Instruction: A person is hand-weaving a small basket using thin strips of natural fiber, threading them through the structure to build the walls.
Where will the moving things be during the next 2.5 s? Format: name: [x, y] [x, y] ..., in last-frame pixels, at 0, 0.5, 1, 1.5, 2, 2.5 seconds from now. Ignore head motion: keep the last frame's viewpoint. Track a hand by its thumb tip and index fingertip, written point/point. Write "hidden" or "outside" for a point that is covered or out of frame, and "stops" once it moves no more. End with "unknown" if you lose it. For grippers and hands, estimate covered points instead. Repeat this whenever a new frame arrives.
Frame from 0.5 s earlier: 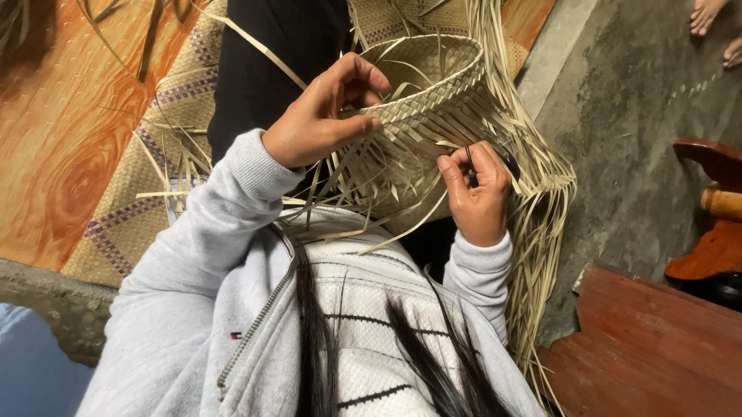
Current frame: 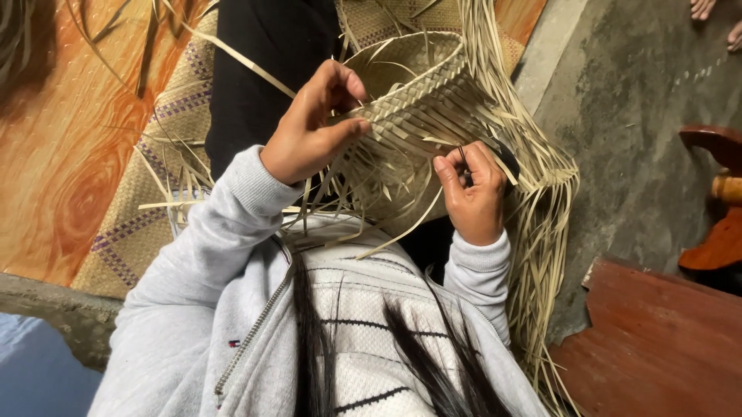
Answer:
small dark metal tool: [464, 171] [450, 179] hidden hidden hidden hidden
left hand: [366, 127]/[359, 97] [385, 124]/[377, 127] [392, 126]/[377, 120] [388, 97]/[419, 67] [415, 85]/[405, 99] [387, 76]/[400, 73]
right hand: [437, 159]/[446, 172] [420, 160]/[426, 172] [463, 144]/[457, 156] [454, 132]/[437, 115] [461, 136]/[443, 102] [441, 123]/[423, 96]

